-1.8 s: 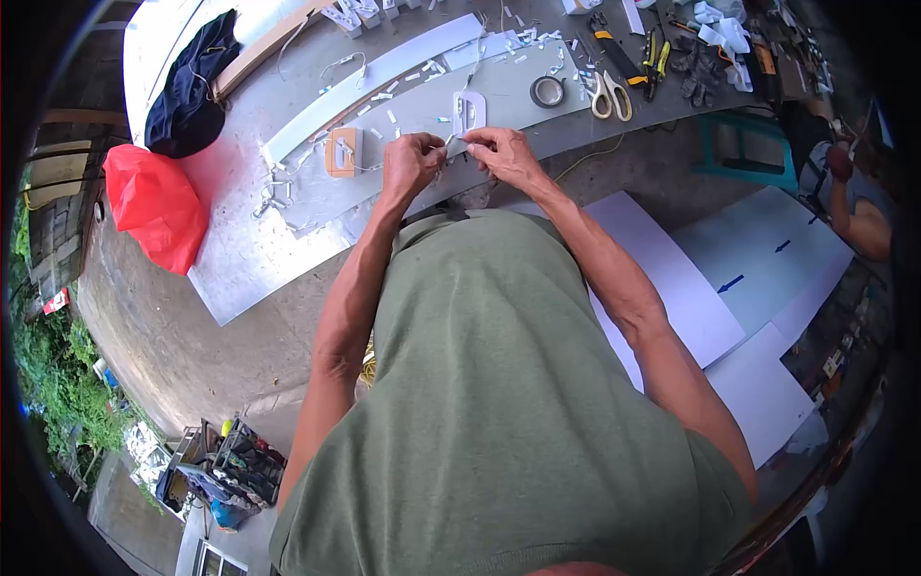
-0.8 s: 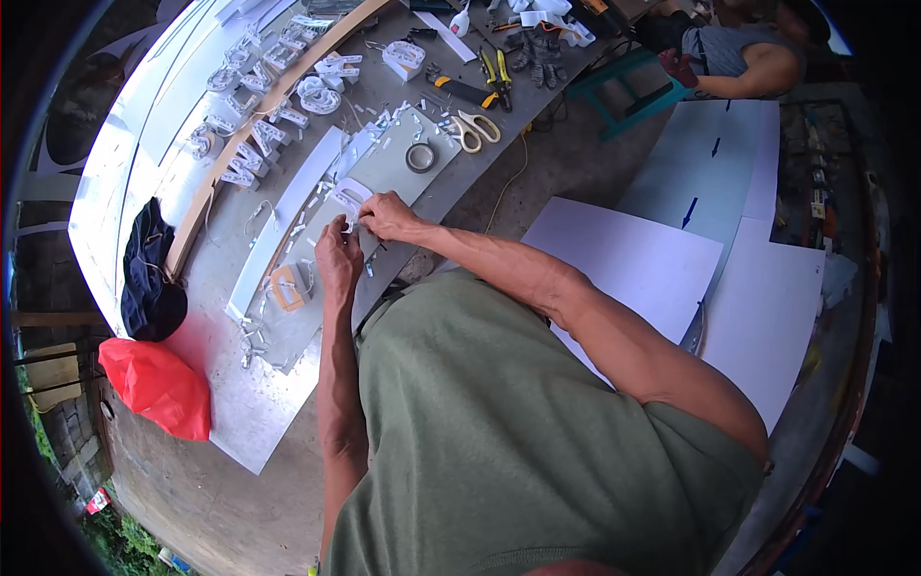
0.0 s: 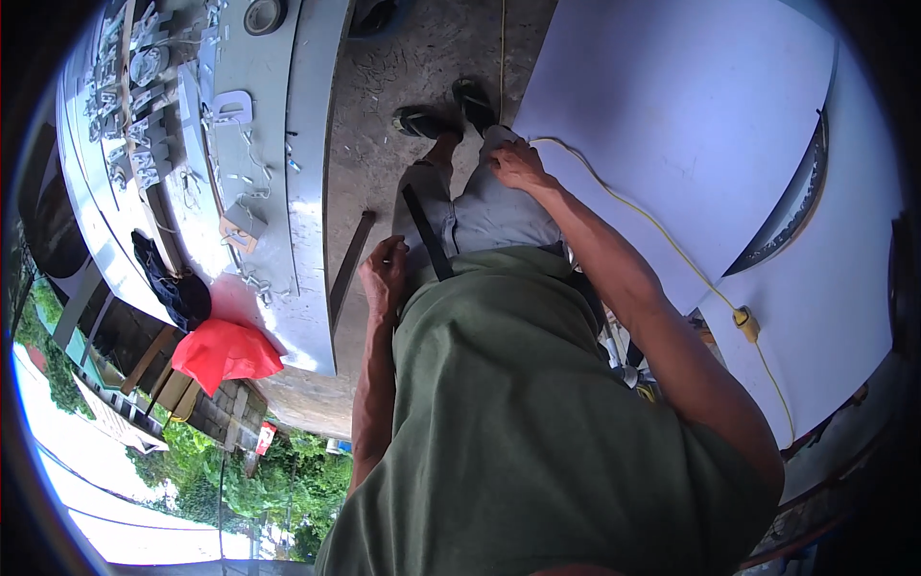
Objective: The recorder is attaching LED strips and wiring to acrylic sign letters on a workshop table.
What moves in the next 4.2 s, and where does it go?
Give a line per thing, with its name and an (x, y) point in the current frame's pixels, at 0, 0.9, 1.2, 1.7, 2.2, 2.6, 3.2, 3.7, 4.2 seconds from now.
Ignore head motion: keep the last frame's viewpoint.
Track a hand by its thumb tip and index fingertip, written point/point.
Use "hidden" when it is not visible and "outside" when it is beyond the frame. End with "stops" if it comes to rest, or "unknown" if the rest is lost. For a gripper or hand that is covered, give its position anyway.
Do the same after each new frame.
black plastic bucket: hidden (324, 87) hidden hidden hidden (398, 102) outside outside hidden
left hand: (400, 246)/(399, 238) (317, 179)/(280, 156) (344, 173)/(328, 150) (326, 159)/(320, 136) (335, 175)/(332, 153) (341, 167)/(322, 142) (341, 143)/(311, 120) (329, 177)/(301, 157) (342, 179)/(302, 172)
right hand: (487, 171)/(487, 163) (413, 156)/(416, 151) (322, 135)/(324, 126) (283, 255)/(278, 248) (315, 165)/(318, 152) (453, 119)/(466, 112) outside outside outside

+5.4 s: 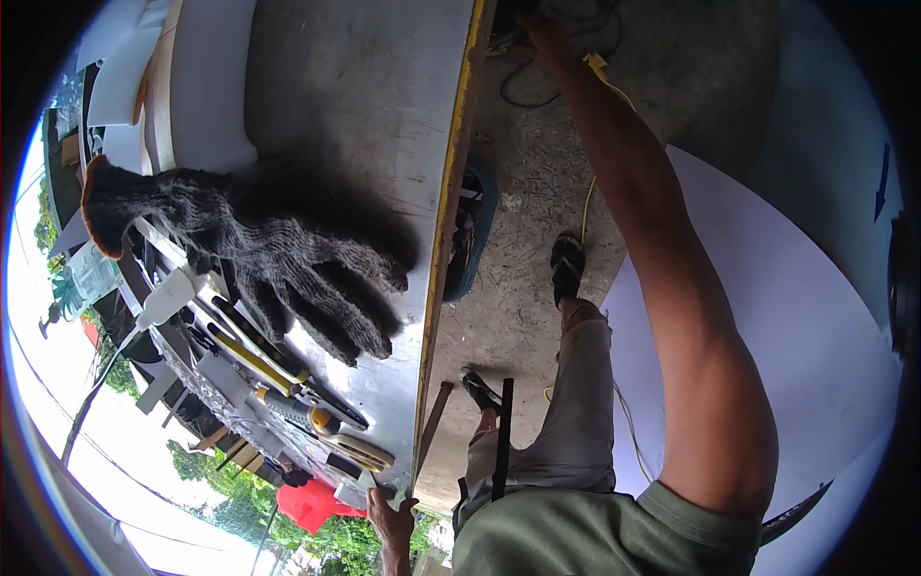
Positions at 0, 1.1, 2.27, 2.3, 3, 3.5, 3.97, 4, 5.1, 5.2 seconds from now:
white wired LED module string: (361, 479) (361, 479) (361, 479) (361, 479) (362, 460) (355, 460) stops
left hand: (416, 499)/(389, 496) (430, 466)/(403, 457) (382, 497)/(366, 490) (380, 491)/(362, 484) (373, 460)/(373, 457) (359, 463)/(366, 455) stops
right hand: (509, 8)/(521, 10) (576, 322)/(574, 319) (356, 469)/(358, 457) (353, 467)/(356, 455) (357, 451)/(352, 444) (353, 457)/(361, 446) (347, 460)/(356, 449) stops

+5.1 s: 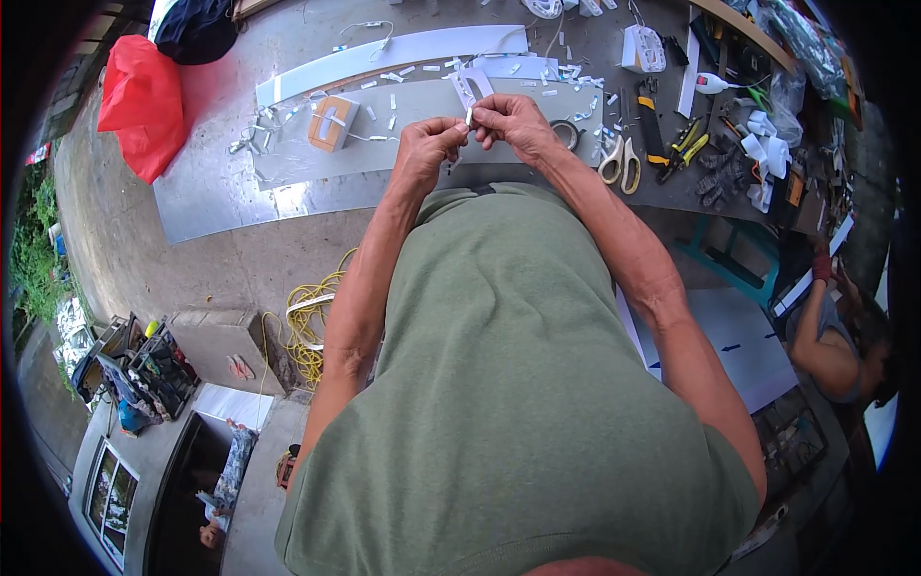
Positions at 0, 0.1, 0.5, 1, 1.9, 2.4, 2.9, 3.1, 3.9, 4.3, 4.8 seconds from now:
white acrylic letter D: (472, 85) (472, 86) (469, 84) (469, 85) (469, 84) (466, 85) (466, 81) (481, 78) (492, 91) (481, 86) (483, 90)
white wired LED module string: (466, 122) (466, 122) (466, 119) (471, 120) (475, 119) (459, 115) (475, 114) (487, 110) (487, 147) (479, 136) (486, 134)
left hand: (465, 127)/(469, 128) (464, 126)/(468, 128) (462, 122)/(463, 125) (468, 124)/(467, 125) (470, 120)/(470, 121) (464, 116)/(464, 117) (467, 110)/(470, 108) (480, 116)/(488, 109) (470, 94)/(480, 89) (452, 94)/(465, 88) (463, 107)/(479, 86)
right hand: (474, 109)/(469, 115) (475, 110)/(467, 113) (473, 108)/(470, 112) (480, 112)/(475, 114) (481, 110)/(478, 112) (581, 74)/(581, 69) (473, 126)/(473, 121) (479, 118)/(475, 112) (517, 125)/(523, 130) (509, 124)/(514, 123) (502, 106)/(501, 109)

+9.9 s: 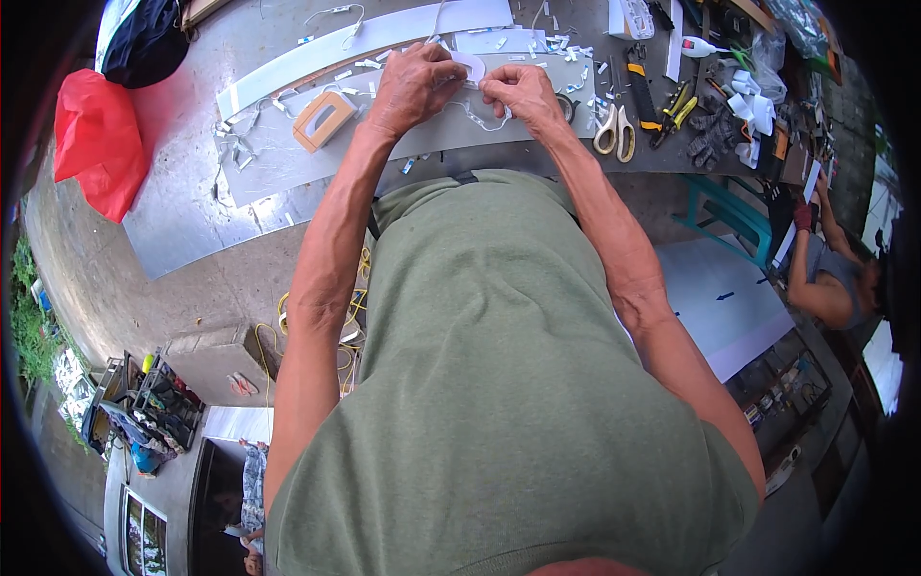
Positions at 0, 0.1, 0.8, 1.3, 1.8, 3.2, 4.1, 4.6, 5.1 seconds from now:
white acrylic letter D: (471, 68) (471, 67) (471, 68) (470, 66) (471, 66) (466, 73) (448, 78) stops
white wired LED module string: (475, 117) (475, 116) (476, 117) (476, 119) (474, 119) (471, 121) (443, 104) (451, 105) (458, 104)
left hand: (455, 82)/(462, 73) (456, 83)/(462, 74) (456, 84)/(462, 76) (454, 84)/(458, 77) (454, 83)/(460, 76) (448, 78)/(450, 70) (429, 88)/(442, 85) (450, 112)/(443, 97) (452, 117)/(449, 104)
right hand: (483, 85)/(482, 91) (484, 82)/(482, 87) (490, 78)/(484, 84) (475, 81)/(481, 88) (476, 82)/(480, 89) (489, 112)/(494, 97) (465, 92)/(463, 85) stops

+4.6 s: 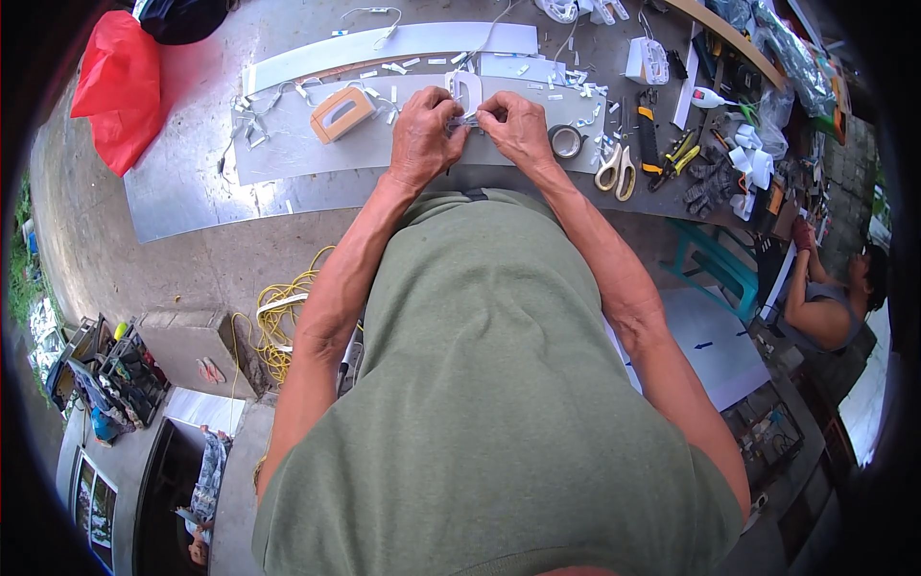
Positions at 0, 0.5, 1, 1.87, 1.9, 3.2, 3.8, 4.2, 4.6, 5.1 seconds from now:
white wired LED module string: (466, 122) (473, 123) (475, 126) (458, 133) (458, 133) (454, 133) (468, 130) (472, 133) (481, 148) (481, 144)
left hand: (464, 129)/(460, 114) (465, 134)/(465, 121) (465, 135)/(467, 121) (467, 141)/(473, 146) (468, 142)/(473, 147) (470, 147)/(470, 150) (468, 146)/(456, 142) (443, 150)/(450, 130) (463, 158)/(457, 149) (461, 128)/(465, 94)
right hand: (482, 114)/(484, 112) (484, 114)/(485, 109) (486, 113)/(484, 108) (482, 157)/(487, 145) (481, 158)/(486, 145) (531, 122)/(533, 112) (487, 134)/(491, 134) (496, 111)/(497, 115) (493, 113)/(492, 114) (486, 106)/(494, 111)

